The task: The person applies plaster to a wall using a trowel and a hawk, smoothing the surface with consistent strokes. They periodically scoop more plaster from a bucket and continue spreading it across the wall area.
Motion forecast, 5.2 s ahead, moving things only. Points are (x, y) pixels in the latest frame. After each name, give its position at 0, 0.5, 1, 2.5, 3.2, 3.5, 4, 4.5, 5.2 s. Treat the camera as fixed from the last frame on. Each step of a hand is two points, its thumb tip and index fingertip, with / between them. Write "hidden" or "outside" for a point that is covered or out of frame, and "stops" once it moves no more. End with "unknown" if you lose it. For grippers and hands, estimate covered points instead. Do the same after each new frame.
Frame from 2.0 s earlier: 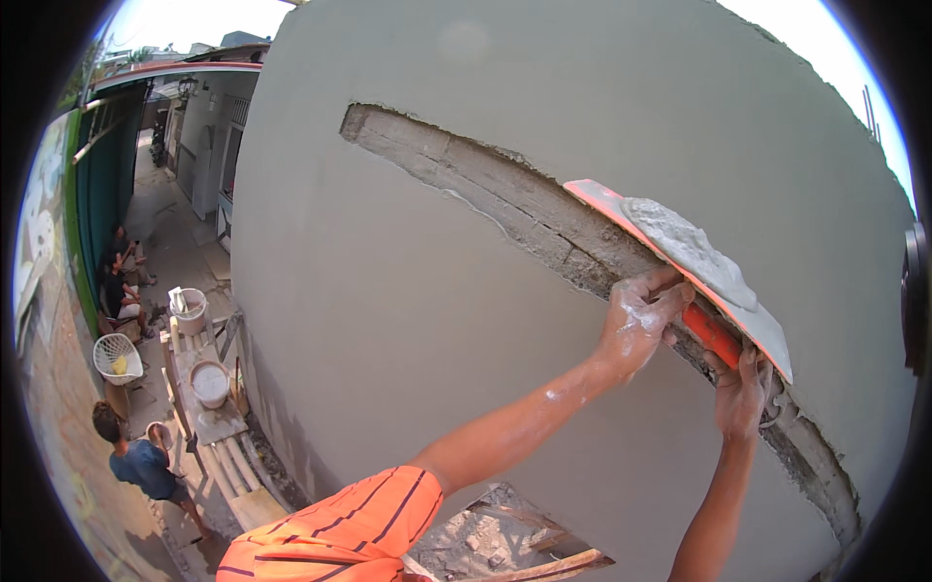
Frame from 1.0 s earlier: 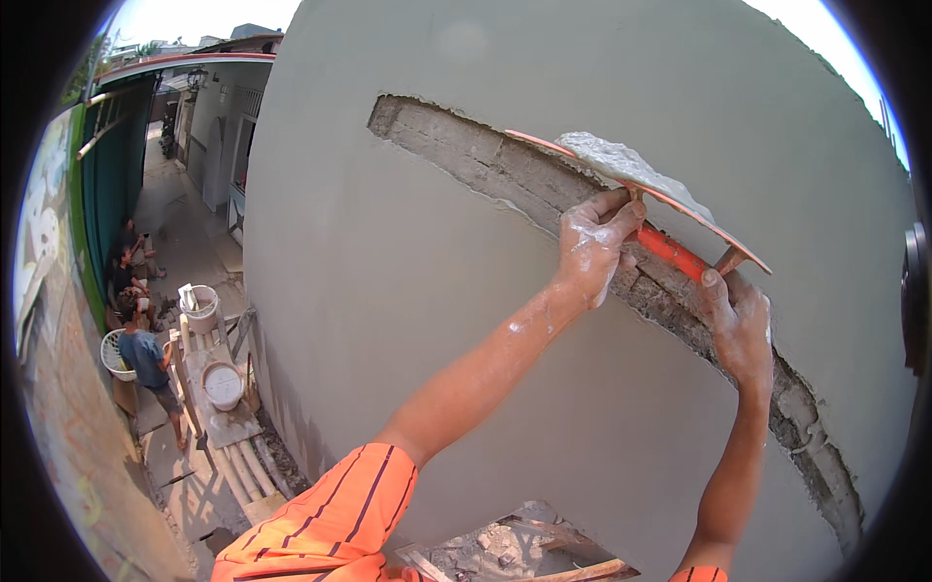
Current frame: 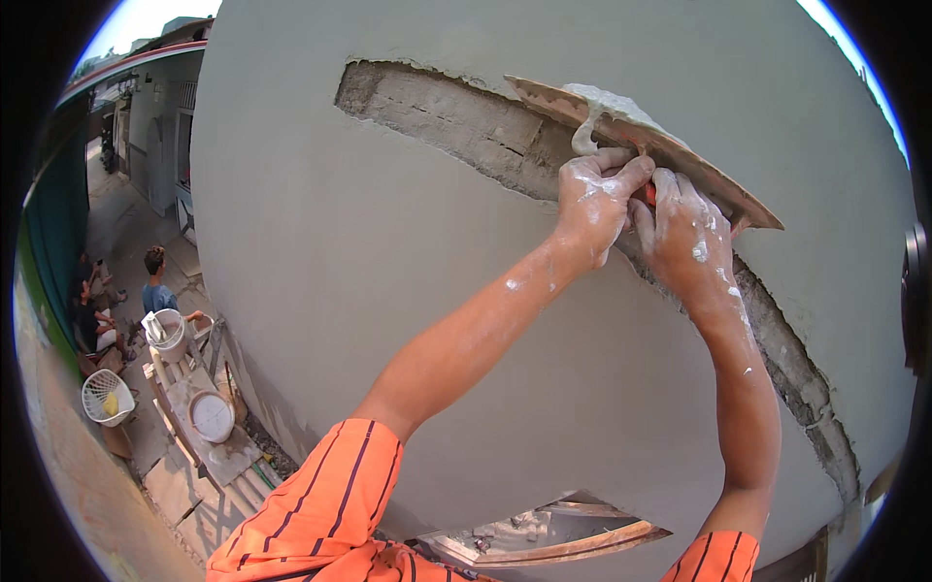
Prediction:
orange rectangular plastering float: (645, 143) (731, 36) hidden (761, 79) (776, 17) (857, 102) (887, 212) (839, 166) hidden
left hand: (650, 160)/(646, 161) (537, 455)/(549, 443) (391, 147)/(392, 130) (388, 114)/(397, 98) (377, 126)/(389, 110) (374, 120)/(387, 107) (363, 119)/(379, 103) (359, 120)/(372, 104) (357, 116)/(369, 100)
right hand: (645, 205)/(658, 188) (726, 5)/(750, 36) unknown

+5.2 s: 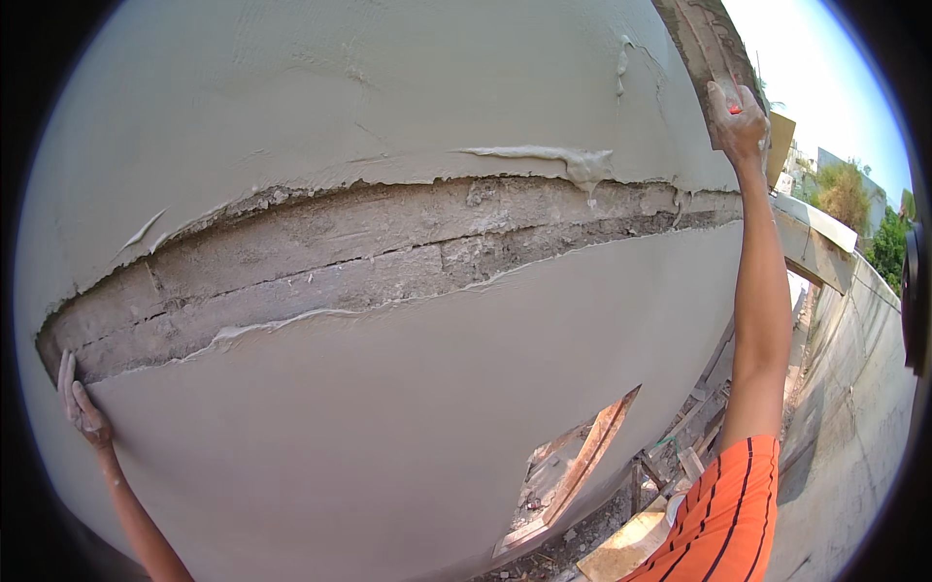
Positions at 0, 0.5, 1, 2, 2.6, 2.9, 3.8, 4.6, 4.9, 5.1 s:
orange rectangular plastering float: (714, 65) (566, 150) (664, 28) (56, 205) hidden (117, 184) outside hidden hidden hidden
left hand: (72, 385)/(66, 357) (74, 387)/(67, 362) (68, 395)/(61, 370) (84, 385)/(80, 363) (88, 399)/(89, 382) (93, 396)/(90, 381) (85, 389)/(82, 372) (100, 398)/(92, 386) (99, 395)/(90, 382) (102, 391)/(92, 378)
right hand: (708, 87)/(727, 102) (608, 172)/(633, 158) (662, 15)/(675, 14) (82, 221)/(85, 195) unknown

